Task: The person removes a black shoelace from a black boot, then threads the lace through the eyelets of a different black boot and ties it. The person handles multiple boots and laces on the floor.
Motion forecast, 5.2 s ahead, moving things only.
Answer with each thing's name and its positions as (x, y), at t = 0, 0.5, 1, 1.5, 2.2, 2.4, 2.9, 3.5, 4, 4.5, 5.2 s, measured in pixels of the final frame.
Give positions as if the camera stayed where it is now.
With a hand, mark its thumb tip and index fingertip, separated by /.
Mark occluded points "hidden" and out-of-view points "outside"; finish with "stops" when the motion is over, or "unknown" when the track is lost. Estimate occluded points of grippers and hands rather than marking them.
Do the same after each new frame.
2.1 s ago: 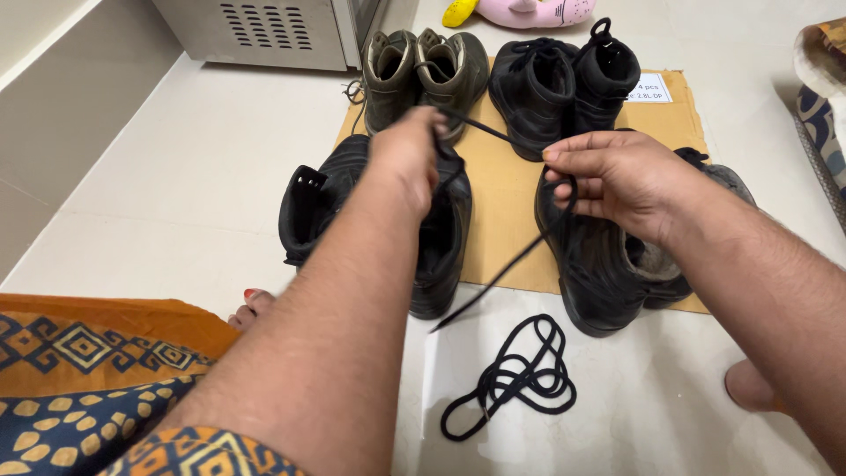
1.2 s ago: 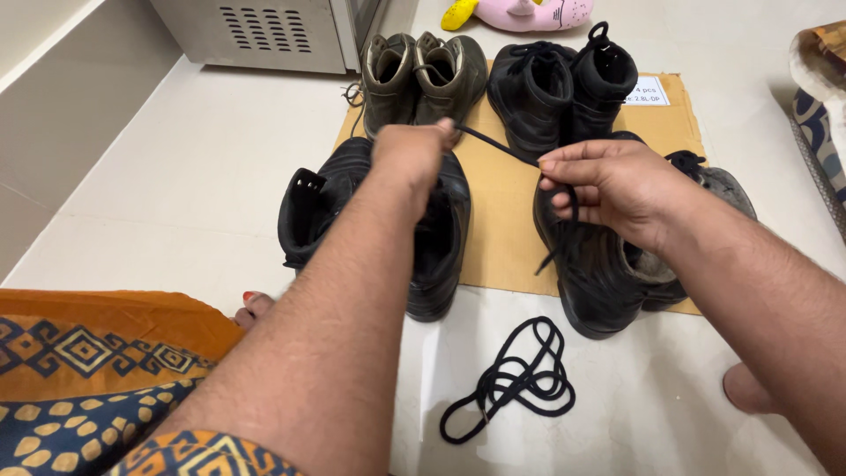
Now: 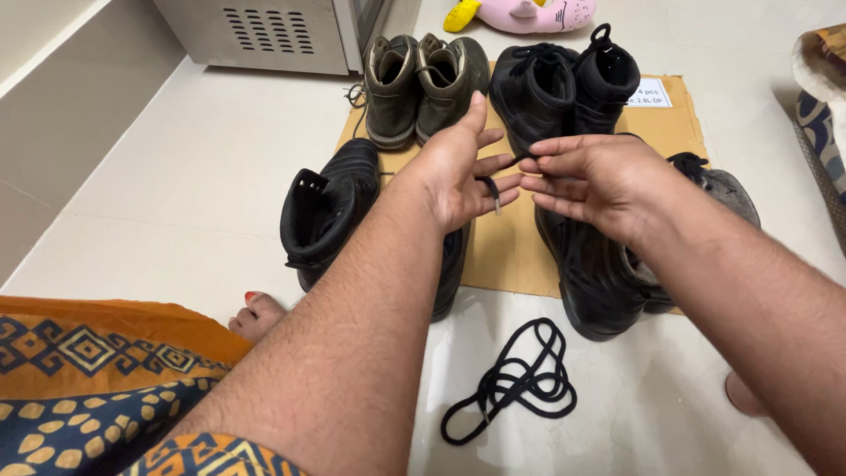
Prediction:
black shoelace: (494, 185) (513, 193) (509, 187) (474, 179) (494, 158) (493, 173) (486, 198) (485, 191) (468, 232) (460, 227) (475, 264)
left hand: (474, 97)/(500, 135) (487, 92)/(510, 142) (487, 97)/(502, 141) (387, 60)/(436, 76) (448, 52)/(515, 84) (449, 54)/(509, 79) (434, 26)/(488, 49) (458, 44)/(507, 73) (432, 43)/(481, 63) (447, 54)/(502, 78) (409, 64)/(453, 96)
right hand: (548, 157)/(537, 150) (526, 179)/(527, 167) (517, 192)/(514, 175) (515, 228)/(506, 219) (492, 185)/(487, 178) (498, 200)/(487, 207) (517, 317)/(527, 312) (483, 215)/(473, 237) (486, 358)/(499, 379) (473, 211)/(469, 209) (487, 193)/(471, 209)

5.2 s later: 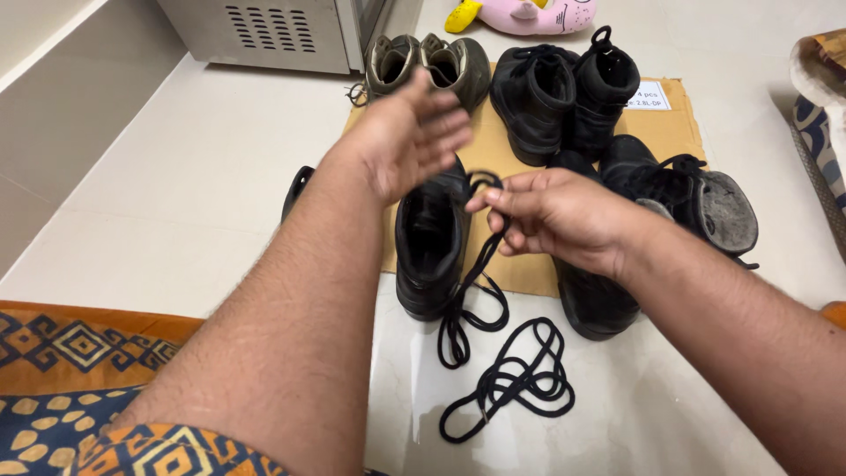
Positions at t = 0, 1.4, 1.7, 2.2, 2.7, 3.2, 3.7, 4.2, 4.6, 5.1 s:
black shoelace: (478, 264) (320, 198) (258, 204) (341, 240) (354, 239) (375, 242) (403, 244) stops
black shoelace: (518, 379) (518, 379) (518, 379) (518, 379) (518, 379) (518, 379) (518, 379) (526, 391) (519, 343) (529, 333)
left hand: (415, 63)/(458, 96) (366, 291)/(369, 312) (365, 297)/(361, 317) (356, 307)/(351, 312) (354, 296)/(355, 309) (390, 283)/(404, 296) (463, 329)/(469, 349) (517, 317)/(520, 313) (547, 245)/(547, 269) (537, 200)/(546, 224)
right hand: (491, 193)/(475, 209) (408, 111)/(408, 121) (403, 110)/(410, 123) (476, 253)/(481, 275) (448, 377)/(455, 364) (442, 385)/(446, 388) (543, 343)/(528, 301) (529, 334)/(528, 328) (566, 207)/(555, 208) (595, 180)/(592, 169)

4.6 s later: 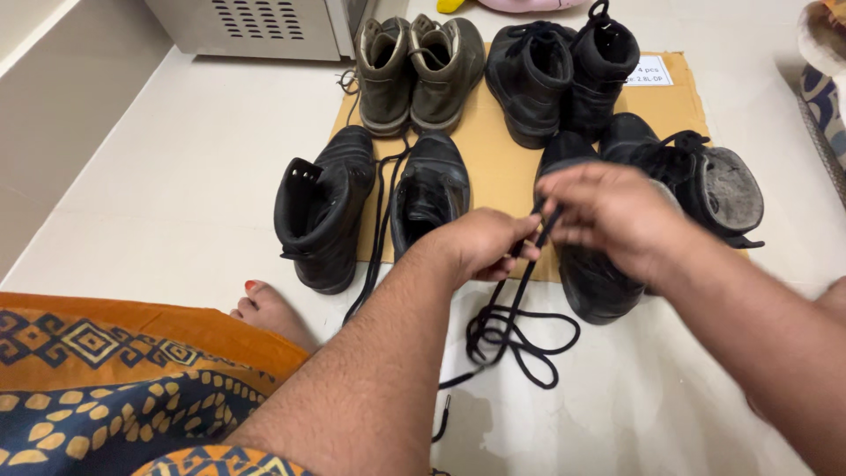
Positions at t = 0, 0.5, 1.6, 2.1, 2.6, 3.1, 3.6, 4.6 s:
black shoelace: (378, 238) (378, 238) (378, 238) (378, 238) (373, 209) (375, 218) (377, 210) (380, 219)
black shoelace: (513, 324) (521, 314) (522, 297) (509, 295) (506, 301) (515, 320) (515, 320) (519, 314)
left hand: (538, 225)/(539, 249) (525, 180)/(535, 204) (521, 217)/(526, 227) (506, 223)/(523, 234) (495, 220)/(514, 230) (497, 222)/(511, 236) (486, 198)/(502, 193) (499, 191)/(509, 200)
right hand: (555, 185)/(544, 188) (583, 156)/(580, 146) (495, 373)/(490, 348) (498, 350)/(505, 344) (494, 370)/(495, 360) (519, 244)/(512, 231) (521, 222)/(516, 202) (526, 194)/(522, 186)

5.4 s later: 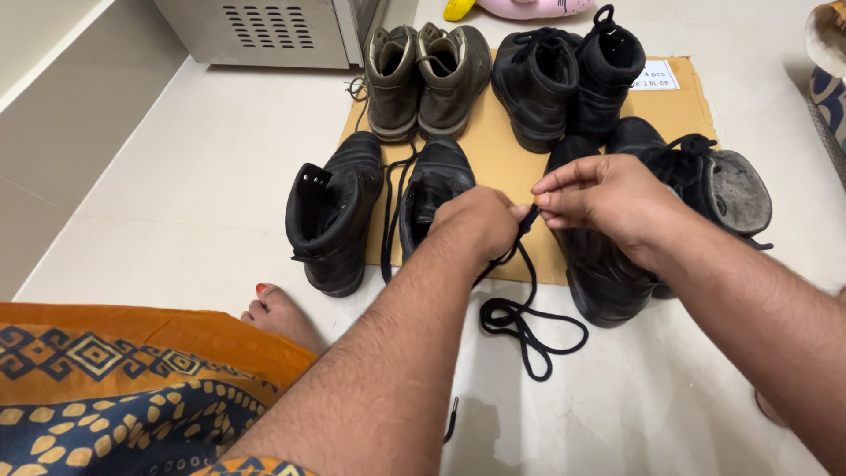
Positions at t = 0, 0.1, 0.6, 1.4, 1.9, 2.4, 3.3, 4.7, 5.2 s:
black shoelace: (389, 225) (388, 226) (554, 187) (540, 193) (534, 183) (538, 232) (523, 194) (545, 77) (513, 144)
black shoelace: (526, 315) (526, 316) (526, 316) (524, 314) (518, 314) (515, 310) (491, 262) (490, 239) (495, 245)
left hand: (523, 208)/(512, 217) (531, 195)/(518, 210) (535, 219)/(541, 239) (549, 195)/(541, 217) (529, 169)/(519, 202) (536, 159)/(516, 194) (543, 107)/(519, 138) (470, 85)/(461, 119) (493, 52)/(496, 88)
right hand: (546, 199)/(541, 193) (548, 196)/(543, 190) (630, 134)/(621, 129) (546, 178)/(548, 203) (601, 170)/(606, 172) (543, 174)/(529, 173) (539, 123)/(527, 120) (674, 49)/(653, 61) (553, 154)/(551, 172)

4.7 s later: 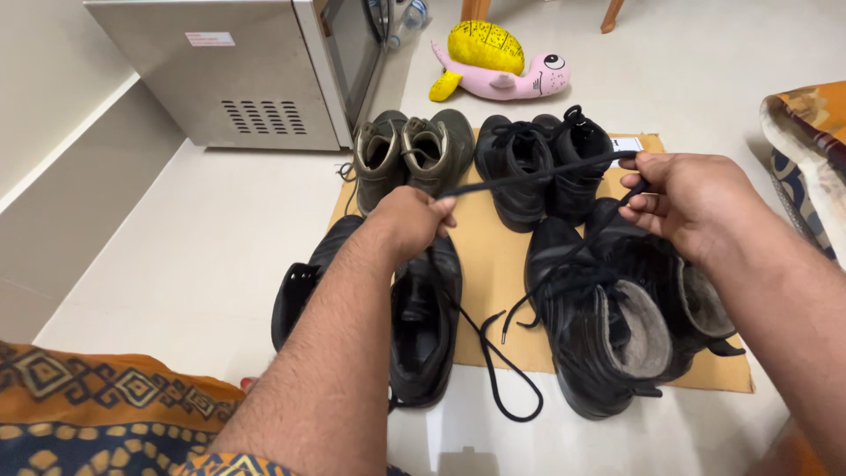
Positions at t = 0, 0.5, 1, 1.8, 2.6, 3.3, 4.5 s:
black shoelace: (529, 177) (501, 243) (513, 305) (555, 196) (467, 307) (536, 243) (452, 362)
black shoelace: (484, 337) (488, 348) (482, 354) (459, 337) (472, 361) (526, 295) (514, 286)
left hand: (457, 195)/(451, 223) (476, 171)/(481, 199) (526, 232)/(503, 254) (464, 173)/(464, 200) (450, 132)/(463, 138) (554, 466)/outside (503, 306)/(509, 309)
right hand: (645, 158)/(627, 167) (539, 257)/(540, 272) (517, 250)/(507, 252) (665, 209)/(643, 212) outside (538, 132)/(539, 126) (533, 246)/(538, 248)

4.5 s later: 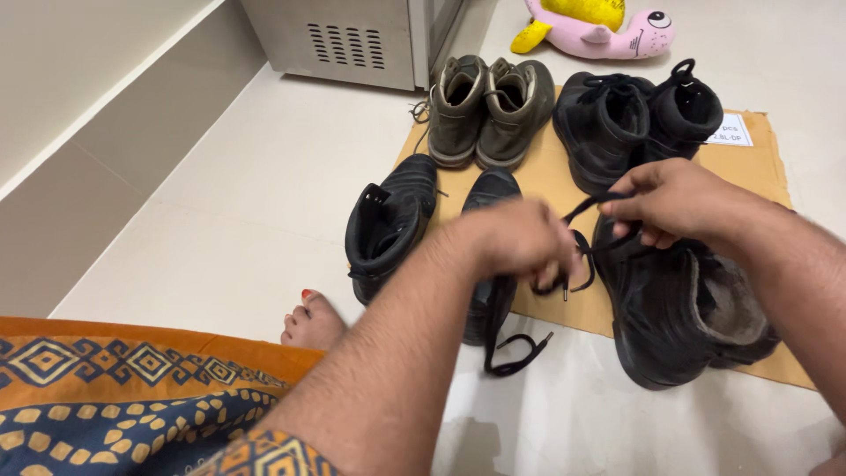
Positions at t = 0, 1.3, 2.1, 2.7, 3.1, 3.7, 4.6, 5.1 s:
black shoelace: (500, 311) (649, 170) (640, 173) (554, 319) (549, 174) (507, 139) (541, 304) (550, 255)
black shoelace: (579, 245) (585, 279) (578, 265) (584, 264) (585, 267) (582, 263) (578, 269) (568, 265)
left hand: (567, 262)/(572, 266) (596, 197)/(604, 224) (540, 434)/(530, 439) (625, 192)/(590, 163) (516, 79)/(545, 93) (358, 22)/(372, 17) (615, 218)/(585, 203) (576, 173)/(571, 209)
right hand: (606, 207)/(610, 211) (717, 146)/(707, 139) (753, 90)/(717, 101) (607, 171)/(601, 170) (598, 152)/(592, 155) (601, 200)/(612, 217) (608, 123)/(585, 134) (693, 110)/(670, 121)

